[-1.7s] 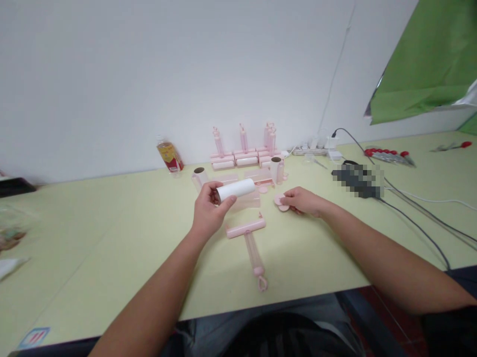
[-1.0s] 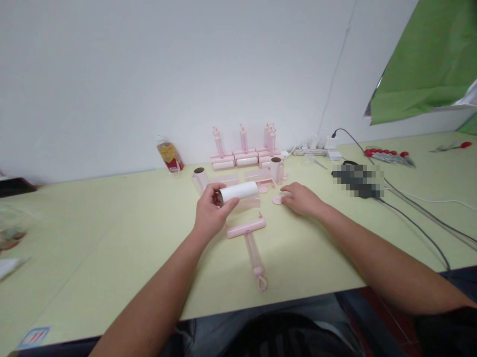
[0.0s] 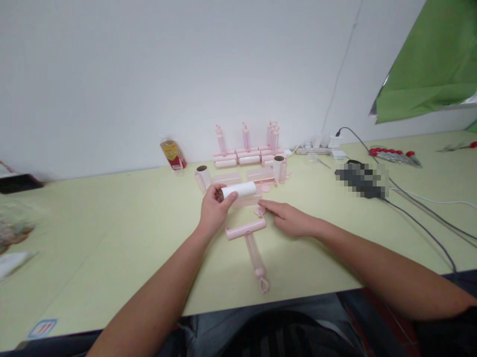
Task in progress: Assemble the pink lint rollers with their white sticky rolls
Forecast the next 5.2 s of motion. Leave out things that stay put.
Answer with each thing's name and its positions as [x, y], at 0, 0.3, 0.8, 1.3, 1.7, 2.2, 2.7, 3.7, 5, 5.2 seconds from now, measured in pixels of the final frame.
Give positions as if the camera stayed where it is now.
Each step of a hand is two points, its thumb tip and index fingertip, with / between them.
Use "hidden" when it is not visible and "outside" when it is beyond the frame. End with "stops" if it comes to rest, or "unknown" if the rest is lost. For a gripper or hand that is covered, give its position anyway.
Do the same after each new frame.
white sticky roll: [238, 190] [254, 200] [279, 183] [269, 189] stops
pink roller handle with loop: [256, 261] [256, 261] [257, 265] [258, 264] [258, 263] [258, 263] [258, 263] [265, 223] [259, 226] [266, 216]
pink roller head frame: [246, 229] [246, 229] [260, 228] [263, 228] [256, 229] [256, 229] [256, 229] [251, 217] [247, 225] [198, 193]
round pink end cap: hidden hidden [268, 208] [268, 208] [268, 208] [257, 211] [252, 212] hidden hidden [260, 214]
round pink end cap: [259, 211] hidden hidden hidden hidden [244, 213] [243, 214] hidden hidden [248, 218]
left hand: [236, 194]/[226, 188] [256, 206]/[243, 189] [272, 227]/[270, 209] [265, 226]/[258, 221] [253, 221]/[251, 211] [240, 207]/[237, 197] [242, 206]/[240, 203] [255, 211]/[249, 213] [240, 226]/[252, 224] [210, 201]/[223, 194]
right hand: [276, 217]/[258, 204] [263, 213]/[257, 194] [280, 189]/[281, 177] [273, 197]/[272, 184] [278, 192]/[276, 187] [268, 216]/[262, 214] [260, 223]/[255, 213] [266, 235]/[265, 230] [266, 236]/[270, 232] [270, 227]/[270, 221]

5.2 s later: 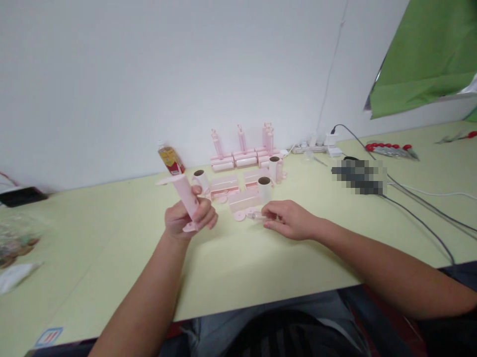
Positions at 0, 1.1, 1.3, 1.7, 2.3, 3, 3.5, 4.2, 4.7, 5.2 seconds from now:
pink roller handle with loop: [260, 217] [252, 247] [252, 241] [264, 223] [256, 203] [257, 206] [257, 205] [257, 205] [258, 208] [248, 197]
pink roller head frame: [186, 198] [249, 213] [248, 211] [239, 214] stops
left hand: [201, 205]/[215, 198] [244, 212]/[245, 208] [242, 208]/[244, 205] [245, 216]/[249, 212] [232, 204]/[235, 201] [237, 209]/[238, 203] [237, 208]/[238, 203] [236, 205]/[236, 200] [240, 210]/[240, 205] [228, 201]/[228, 197]
right hand: [263, 228]/[263, 222] [251, 256]/[253, 246] [250, 248]/[251, 239] [257, 212]/[253, 220] [273, 189]/[265, 199] [268, 194]/[263, 199] [269, 194]/[263, 198] [267, 198]/[262, 199] [265, 198]/[259, 201] [272, 193]/[264, 201]

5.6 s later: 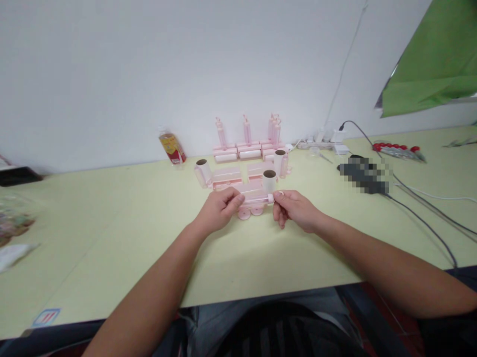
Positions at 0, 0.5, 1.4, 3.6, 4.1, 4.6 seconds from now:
pink roller handle with loop: [259, 197] [266, 211] [261, 209] hidden hidden hidden
left hand: [244, 199]/[240, 207] [270, 217]/[265, 206] [276, 218]/[256, 207] unknown
right hand: [272, 191]/[273, 207] [266, 197]/[259, 209] [272, 194]/[253, 212] [278, 109]/[177, 165] [298, 85]/[172, 148] unknown

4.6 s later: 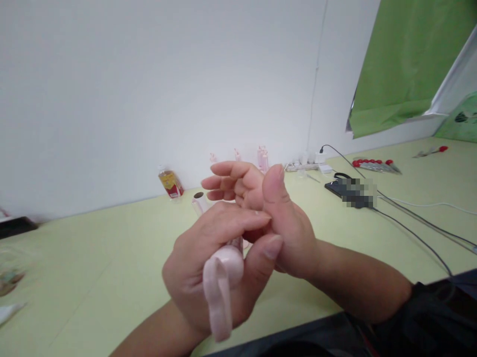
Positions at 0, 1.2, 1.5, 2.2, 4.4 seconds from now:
pink roller handle with loop: [226, 273] [240, 236] [238, 234] [241, 238] [235, 230]
left hand: [268, 240]/[270, 225] [279, 216]/[281, 215] [275, 216]/[279, 218] [278, 214]/[281, 220] [282, 215]/[280, 220]

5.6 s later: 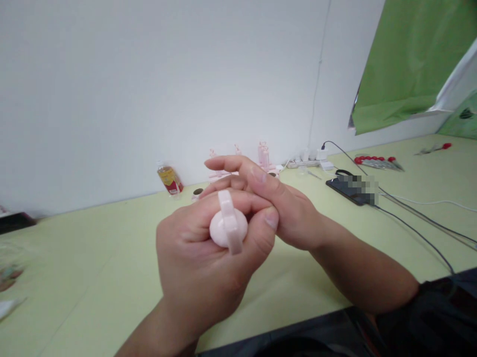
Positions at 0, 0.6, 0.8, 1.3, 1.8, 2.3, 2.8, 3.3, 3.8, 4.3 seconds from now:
left hand: [263, 212]/[271, 218] [267, 211]/[271, 218] [264, 211]/[269, 218] [263, 210]/[269, 217] [264, 211]/[270, 218] [265, 210]/[269, 219] [264, 211]/[269, 217] [278, 212]/[267, 226] [268, 210]/[272, 220] [263, 210]/[268, 223]
right hand: [243, 170]/[203, 167] [240, 173]/[204, 170] [248, 164]/[206, 166] [246, 172]/[204, 167] [240, 174]/[201, 171] [244, 169]/[198, 177] [252, 161]/[195, 181] [259, 169]/[194, 179] [271, 160]/[192, 179] [271, 159]/[202, 172]

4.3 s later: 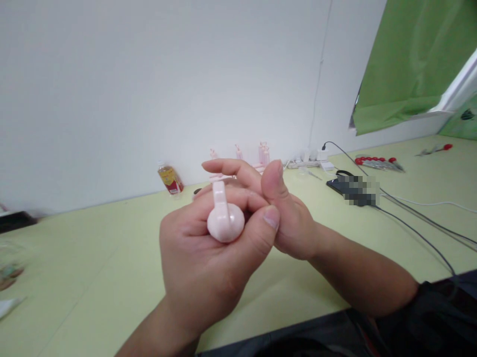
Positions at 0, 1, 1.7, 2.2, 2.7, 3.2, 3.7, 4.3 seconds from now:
pink roller handle with loop: [225, 220] [224, 220] [233, 227] [259, 253] [247, 241] [240, 229] [233, 223] [222, 208]
left hand: [263, 210]/[268, 222] [263, 214]/[266, 224] [274, 215]/[272, 220] [299, 229]/[296, 213] [283, 218]/[283, 210] [282, 214]/[285, 215] [279, 208]/[281, 217] [260, 192]/[276, 218]
right hand: [272, 158]/[202, 171] [273, 165]/[203, 170] [274, 156]/[203, 170] [308, 149]/[220, 145] [278, 151]/[218, 153] [288, 149]/[213, 151] [279, 160]/[222, 161] [273, 150]/[213, 161]

